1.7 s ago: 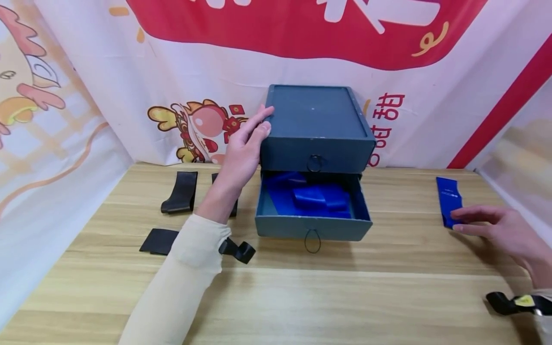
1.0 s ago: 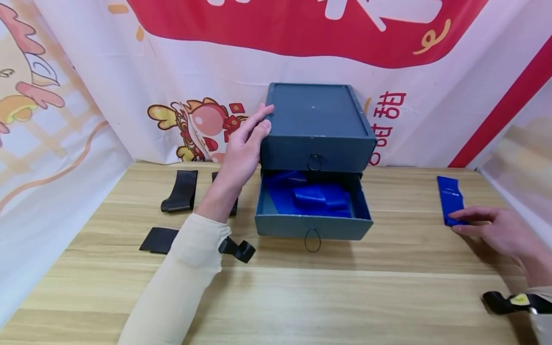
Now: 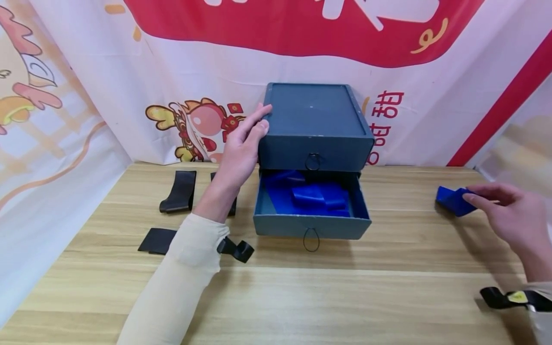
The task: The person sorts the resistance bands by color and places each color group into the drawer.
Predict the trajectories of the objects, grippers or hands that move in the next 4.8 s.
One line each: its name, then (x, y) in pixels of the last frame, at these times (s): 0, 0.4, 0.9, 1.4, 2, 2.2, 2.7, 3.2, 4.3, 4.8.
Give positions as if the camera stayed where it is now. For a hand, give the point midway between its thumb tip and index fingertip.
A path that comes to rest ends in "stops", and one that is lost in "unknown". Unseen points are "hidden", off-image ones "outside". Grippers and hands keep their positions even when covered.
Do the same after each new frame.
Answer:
blue resistance band: (455, 200) (440, 202) (423, 205) (407, 194) (397, 166) (393, 157) (361, 163) (340, 179) (334, 200) (334, 198)
right hand: (459, 192) (453, 183) (436, 175) (419, 161) (404, 120) (396, 103) (362, 115) (336, 144) (329, 191) (335, 188)

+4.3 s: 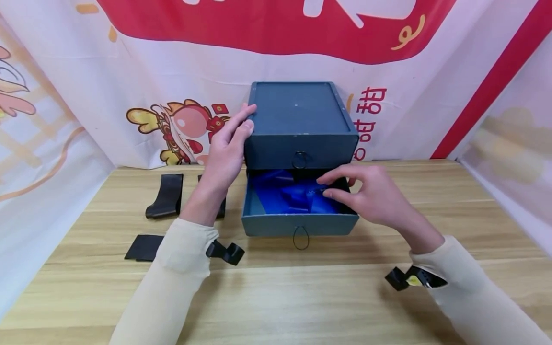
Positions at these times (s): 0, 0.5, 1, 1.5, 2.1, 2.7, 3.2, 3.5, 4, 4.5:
dark teal drawer: (300, 214) (300, 214) (300, 214) (300, 215) (300, 212) (299, 204) (299, 194) (297, 187) (297, 180) (297, 181)
right hand: (316, 189) (322, 186) (317, 217) (299, 240) (295, 235) (295, 225) (294, 212) (293, 202) (292, 192) (307, 177)

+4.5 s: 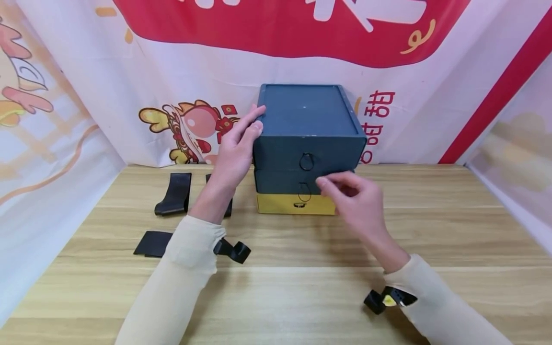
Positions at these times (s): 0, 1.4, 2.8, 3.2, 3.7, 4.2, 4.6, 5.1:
yellow drawer: (297, 204) (301, 203) (301, 210) (302, 216) (303, 225) (304, 233) stops
left hand: (256, 113) (291, 206) (292, 219) (293, 231) (295, 248) (296, 263) (296, 264) (287, 264)
right hand: (314, 179) (341, 116) stops

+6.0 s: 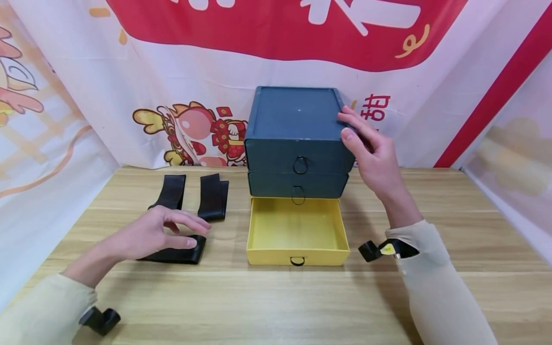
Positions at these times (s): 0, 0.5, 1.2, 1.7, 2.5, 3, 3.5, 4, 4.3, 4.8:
black resistance band: (172, 254) (176, 255) (175, 245) (210, 216) (272, 205) (273, 225) stops
left hand: (198, 237) (199, 247) (195, 231) (210, 196) (265, 179) (268, 202) (269, 204) (267, 208) stops

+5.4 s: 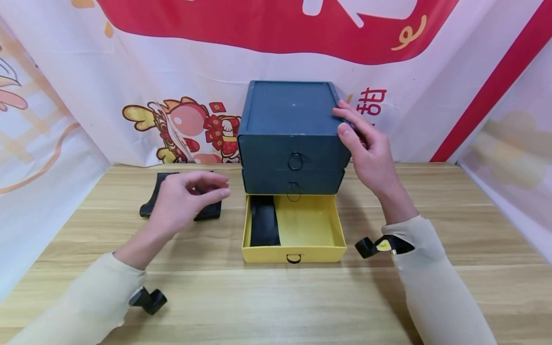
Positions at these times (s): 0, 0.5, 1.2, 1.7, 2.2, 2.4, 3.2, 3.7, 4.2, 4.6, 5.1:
black resistance band: (210, 210) (210, 210) (208, 195) (211, 190) (223, 194) (223, 185) (278, 204) (295, 225) (293, 226) stops
left hand: (224, 187) (203, 203) (203, 214) (204, 194) (202, 166) (203, 162) (267, 184) (289, 208) (290, 208) (286, 210) (283, 205)

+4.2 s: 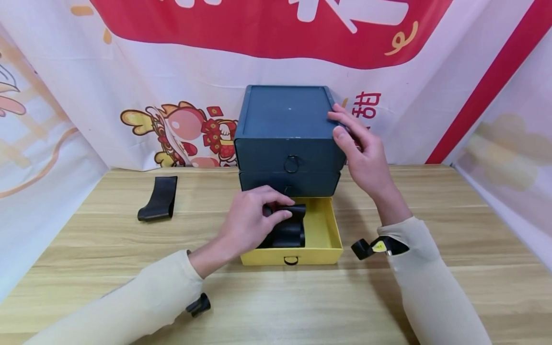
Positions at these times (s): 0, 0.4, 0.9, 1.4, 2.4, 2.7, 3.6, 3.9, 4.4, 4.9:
black resistance band: (160, 199) (160, 199) (160, 199) (160, 199) (160, 199) (161, 198) (162, 192) (158, 189) (179, 199) (223, 195)
left hand: (287, 210) (283, 212) (280, 207) (244, 199) (151, 207) (148, 211) (150, 197) (143, 178) (158, 169) (200, 167)

